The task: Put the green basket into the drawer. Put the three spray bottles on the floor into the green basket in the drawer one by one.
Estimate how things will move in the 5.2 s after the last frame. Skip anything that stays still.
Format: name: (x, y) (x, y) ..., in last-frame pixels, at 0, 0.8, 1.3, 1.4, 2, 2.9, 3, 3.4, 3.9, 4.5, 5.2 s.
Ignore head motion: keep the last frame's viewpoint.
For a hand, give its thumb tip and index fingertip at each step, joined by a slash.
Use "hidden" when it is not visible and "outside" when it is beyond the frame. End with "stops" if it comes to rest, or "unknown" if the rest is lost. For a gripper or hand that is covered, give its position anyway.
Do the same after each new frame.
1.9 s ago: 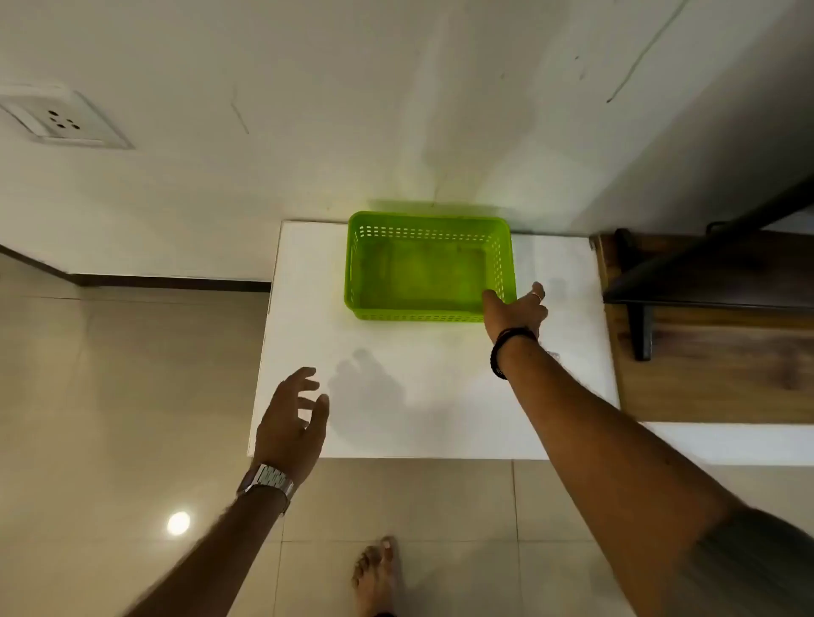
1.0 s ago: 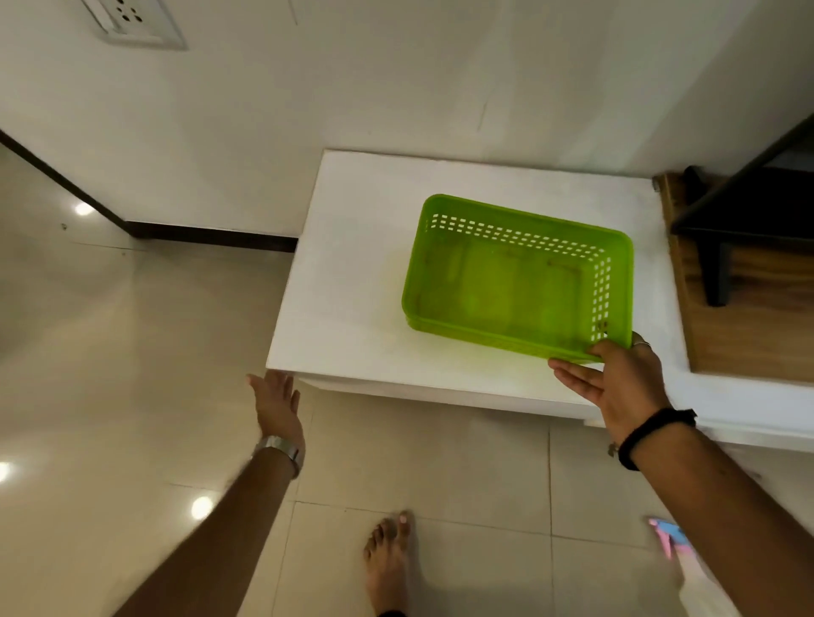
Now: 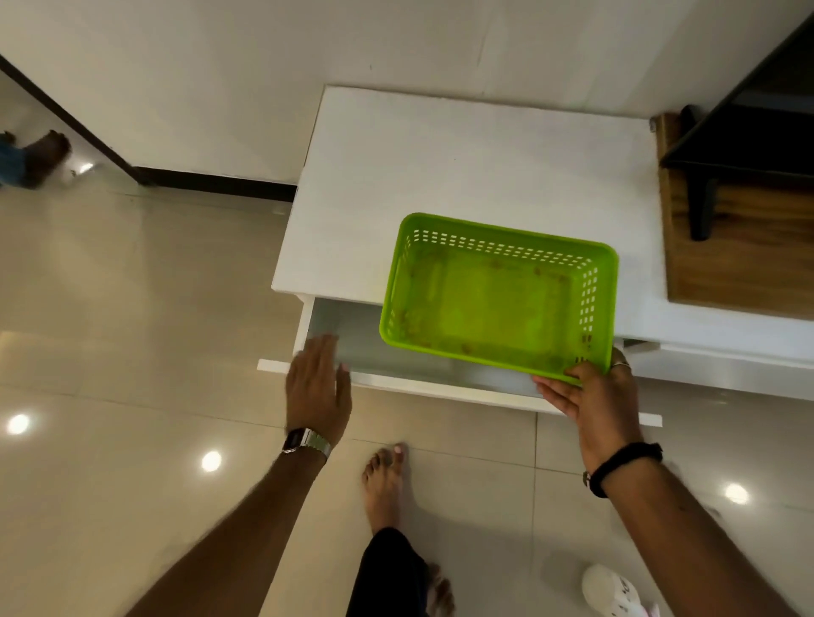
green plastic basket: (499, 299) (475, 411) (412, 449) (405, 451) (393, 456) (398, 444) stops
white cabinet drawer: (458, 366) (452, 422) (459, 427) stops
left hand: (343, 369)/(336, 344) (343, 426)/(349, 454) (338, 455)/(328, 457) (331, 456)/(320, 448) (311, 482)/(312, 458) (520, 564)/(526, 464) (596, 610)/(609, 496) outside outside outside outside
right hand: (572, 378)/(573, 342) (556, 489)/(554, 444) (488, 494)/(478, 472) (475, 494)/(470, 480) (455, 498)/(459, 488) outside/(677, 580) outside outside outside outside outside

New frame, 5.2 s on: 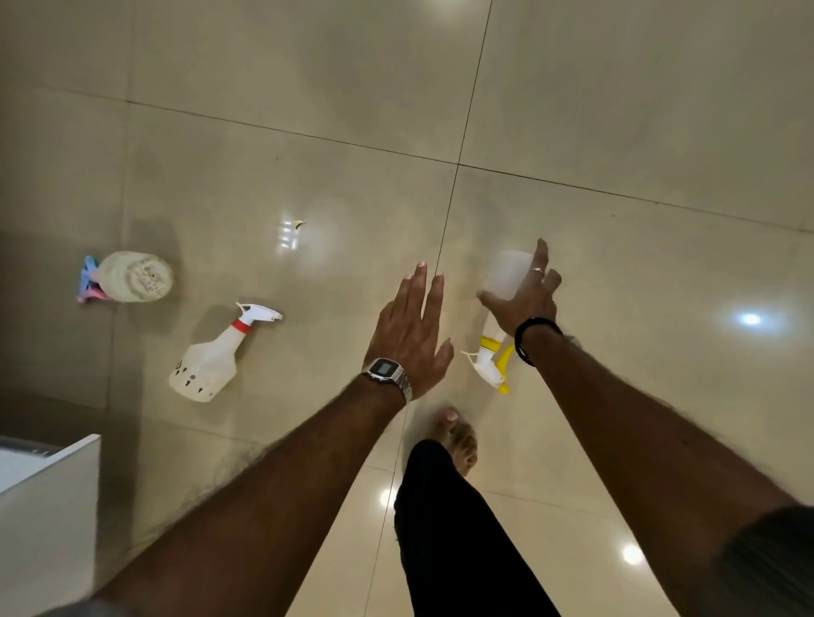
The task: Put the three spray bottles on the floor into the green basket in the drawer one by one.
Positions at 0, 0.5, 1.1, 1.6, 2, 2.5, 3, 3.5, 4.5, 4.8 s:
spray bottle with yellow collar: (502, 312) (338, 351) outside outside outside outside outside outside stops
left hand: (447, 343)/(433, 276) (270, 440)/(190, 297) outside outside outside outside outside outside (224, 396)/(170, 348) (218, 386)/(176, 343)
right hand: (473, 299)/(536, 246) (213, 311)/(327, 226) outside outside outside outside outside outside (253, 374)/(233, 317) (239, 359)/(225, 302)

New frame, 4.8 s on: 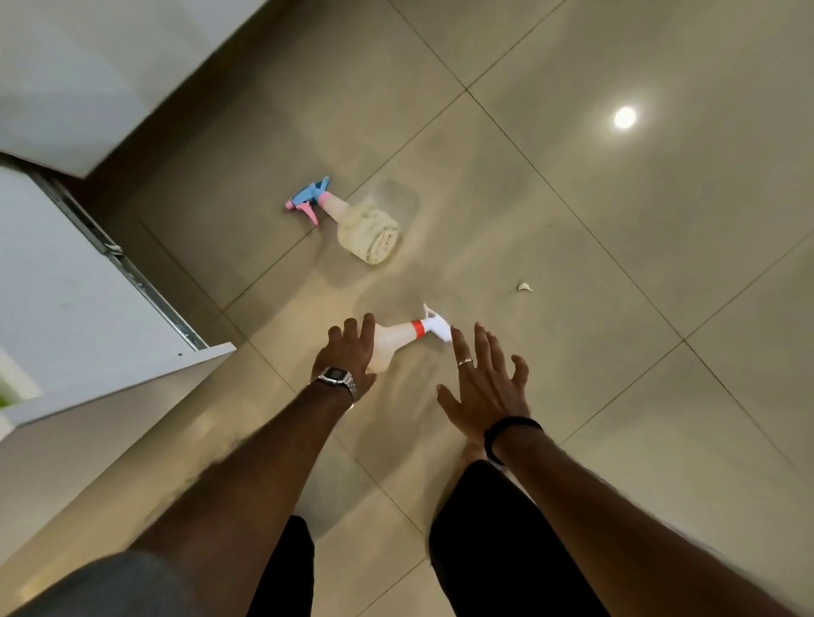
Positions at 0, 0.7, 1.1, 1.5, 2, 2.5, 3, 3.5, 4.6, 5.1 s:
spray bottle with red collar: (393, 340) (182, 185) outside outside outside outside outside stops
spray bottle with blue and pink trigger: (355, 225) (355, 225) (355, 225) (355, 225) (355, 225) (355, 225) (355, 225) (355, 225) (313, 60) hidden
left hand: (375, 377)/(364, 312) (79, 320)/outside outside outside outside outside outside (307, 261)/(253, 171) (320, 148)/(247, 53) outside
right hand: (440, 382)/(462, 324) outside unknown

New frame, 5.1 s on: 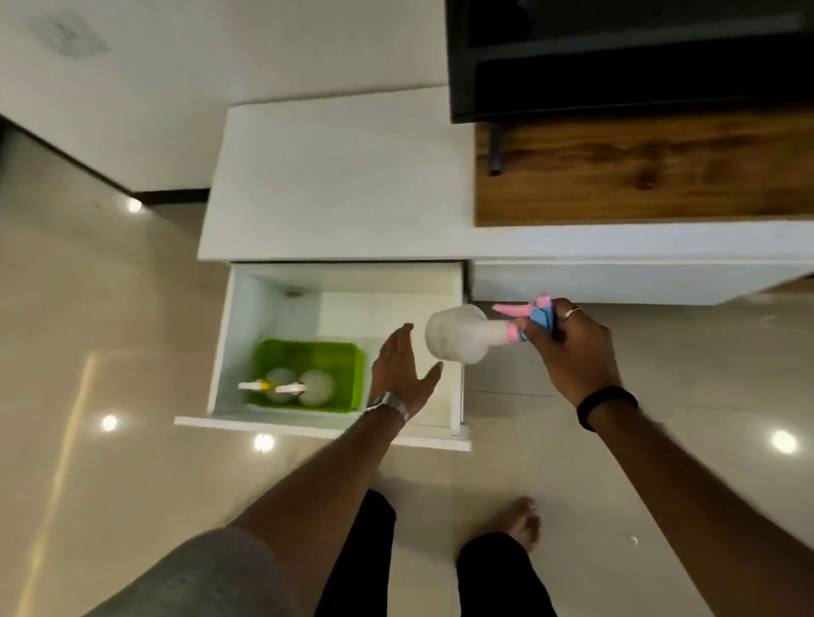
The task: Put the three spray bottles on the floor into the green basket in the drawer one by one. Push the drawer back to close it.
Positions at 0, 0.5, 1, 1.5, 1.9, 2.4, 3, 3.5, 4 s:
white cabinet drawer: (338, 354) (338, 354) (338, 354) (338, 354) (338, 354) (338, 354) (350, 332) (351, 303) (348, 277)
spray bottle with blue and pink trigger: (481, 332) (308, 355) (307, 357) (314, 358) (312, 358) (312, 358) (312, 358) (312, 358) hidden
left hand: (440, 366)/(408, 325) (242, 395)/(228, 370) (250, 391)/(240, 363) (260, 388)/(254, 361) (232, 395)/(214, 365) (241, 411)/(201, 406) (248, 368)/(212, 351) (245, 300)/(218, 291) (203, 242)/(211, 251)
right hand: (524, 321)/(529, 325) (321, 348)/(324, 343) (308, 363)/(311, 355) (311, 371)/(318, 352) (327, 405)/(350, 371) (349, 432)/(404, 438) (353, 364)/(400, 369) (354, 300)/(402, 300) (364, 251)/(417, 254)

